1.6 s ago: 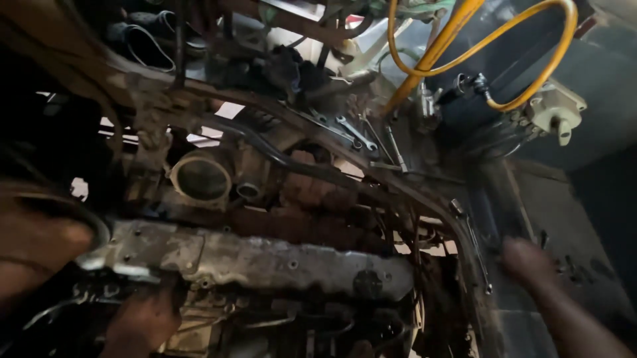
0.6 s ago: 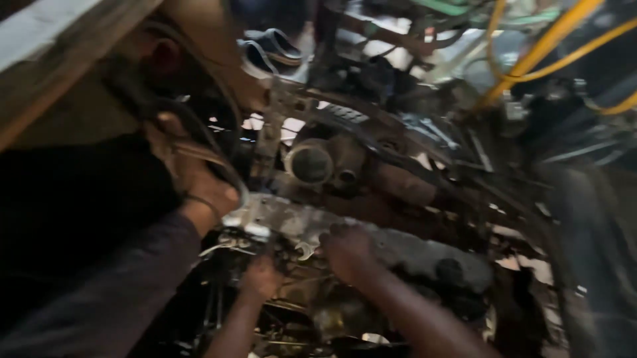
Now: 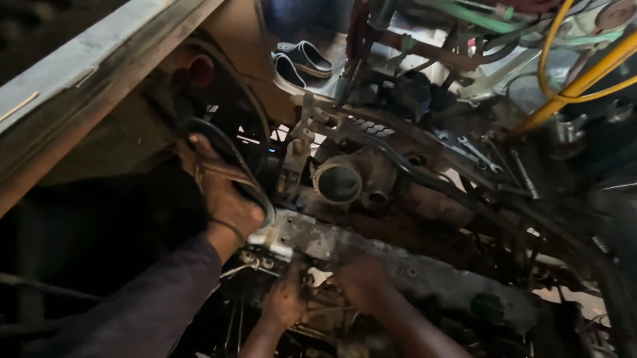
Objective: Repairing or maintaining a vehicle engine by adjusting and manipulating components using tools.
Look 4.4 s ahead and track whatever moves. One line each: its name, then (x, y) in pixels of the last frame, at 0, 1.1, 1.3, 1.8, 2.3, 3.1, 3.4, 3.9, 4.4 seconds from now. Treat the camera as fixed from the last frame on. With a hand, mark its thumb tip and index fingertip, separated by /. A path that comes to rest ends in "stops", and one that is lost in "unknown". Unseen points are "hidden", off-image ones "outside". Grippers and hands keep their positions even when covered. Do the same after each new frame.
silver open-end wrench: (324, 276) (321, 273) (322, 280) (317, 282) (322, 277) (317, 272) (318, 274) (272, 264) (263, 261)
left hand: (312, 289)/(299, 262) (301, 284)/(300, 260) (303, 289)/(303, 268) (305, 289)/(300, 272) (301, 285)/(298, 270) (306, 294)/(296, 275) (279, 296)/(266, 267) (248, 287)/(245, 256) (259, 270)/(248, 249)
right hand: (331, 286)/(344, 281) (336, 284)/(340, 276) (335, 291)/(342, 286) (333, 295)/(330, 272) (339, 282)/(335, 267) (325, 283)/(332, 272) (325, 280)/(337, 268) (278, 267)/(295, 269) (269, 265)/(289, 263)

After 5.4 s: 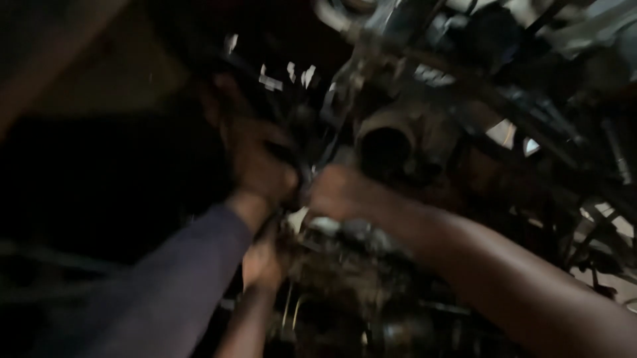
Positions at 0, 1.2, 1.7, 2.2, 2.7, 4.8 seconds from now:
silver open-end wrench: (300, 215) (450, 282) (451, 286) (451, 284) (449, 284) (503, 316)
left hand: (302, 241)/(280, 217) (435, 301)/(427, 268) (415, 298)/(411, 267) (427, 292)/(422, 265) (416, 293)/(420, 263) unknown
right hand: (314, 221)/(321, 207) (477, 298)/(480, 289) (471, 302)/(470, 288) (465, 301)/(466, 279) (480, 309)/(462, 274) (524, 335)/(523, 328)

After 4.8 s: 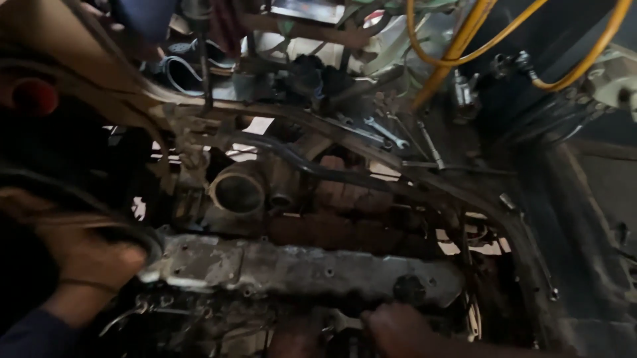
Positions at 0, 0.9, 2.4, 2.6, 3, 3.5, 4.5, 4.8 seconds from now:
silver open-end wrench: (353, 322) (348, 315) (363, 324) (365, 324) (369, 323) (446, 327) (428, 342) (428, 341)
right hand: (370, 334)/(373, 326) (358, 300)/(373, 296) (403, 350)/(377, 315) outside/(376, 321) (397, 341)/(391, 324) (471, 339)/(469, 336) outside/(435, 332) outside/(433, 328)

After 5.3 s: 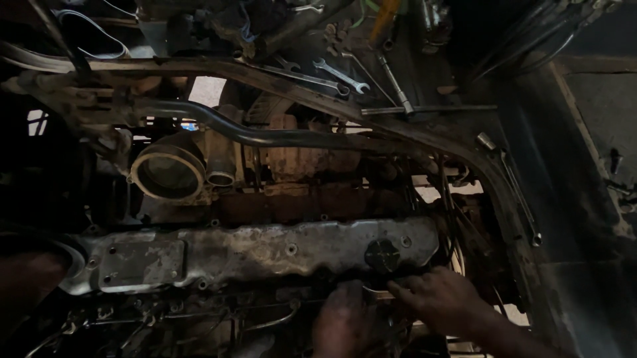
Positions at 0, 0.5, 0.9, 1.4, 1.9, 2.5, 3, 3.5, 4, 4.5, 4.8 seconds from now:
silver open-end wrench: (383, 292) (386, 283) (439, 267) (451, 295) (443, 296) (453, 291) (452, 292) (445, 282) (438, 271) (462, 297) (457, 293)
left hand: (371, 303)/(360, 285) (375, 303)/(363, 291) (405, 314)/(382, 276) (416, 330)/(399, 320) (416, 329)/(402, 317) (449, 307)/(439, 286) (454, 306)/(438, 286) (445, 281)/(430, 266) (424, 278)/(423, 274) (420, 288)/(428, 272) (426, 291)/(430, 271)
right hand: (410, 319)/(391, 281) (402, 291)/(388, 278) (456, 281)/(442, 267) (470, 311)/(462, 291) (472, 308)/(452, 282) (471, 306)/(444, 278) (455, 289)/(442, 276) (432, 262)/(437, 263) (459, 266)/(456, 267) (475, 307)/(480, 316) (482, 303)/(476, 302)

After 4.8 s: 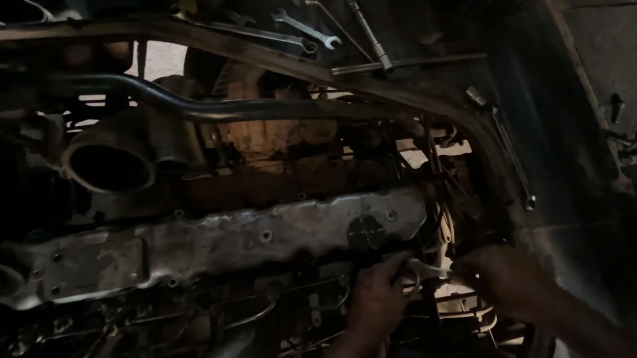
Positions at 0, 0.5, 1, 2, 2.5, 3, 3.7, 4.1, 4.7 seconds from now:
silver open-end wrench: (436, 272) (436, 271) (423, 260) outside outside outside (122, 333) (99, 327) (53, 309)
left hand: (401, 276)/(406, 253) (399, 277)/(402, 255) (391, 299)/(392, 277) (91, 354)/(90, 325) (97, 351)/(95, 317) (130, 319)/(125, 293) (106, 332)/(122, 291) (104, 335)/(86, 306) (95, 340)/(72, 301)
right hand: (461, 282)/(455, 281) (454, 283)/(465, 292) (444, 259)/(448, 256) outside/(130, 345) outside outside/(111, 352) outside/(148, 333) (146, 339)/(120, 310) (56, 279)/(52, 276)

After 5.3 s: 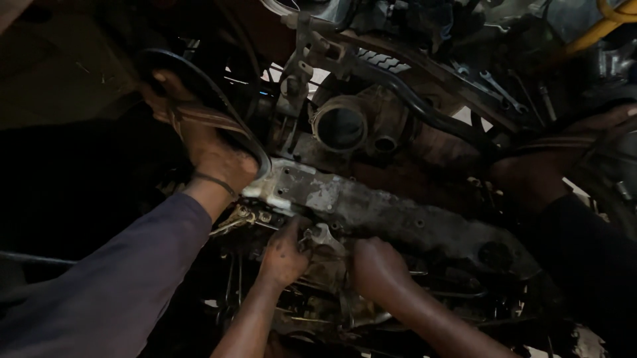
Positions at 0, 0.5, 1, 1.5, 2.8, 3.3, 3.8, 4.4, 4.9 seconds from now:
silver open-end wrench: (334, 245) (329, 252) (326, 251) (251, 197) hidden hidden hidden hidden hidden
left hand: (311, 248)/(307, 220) (309, 253)/(302, 222) (314, 251)/(305, 221) (314, 245)/(307, 222) (238, 162)/(233, 164) (238, 163)/(231, 157) (296, 232)/(294, 229) (296, 237)/(305, 216) (301, 236)/(297, 224)
right hand: (360, 271)/(365, 271) (340, 279)/(342, 274) (351, 279)/(351, 274) (290, 214)/(291, 213) unknown

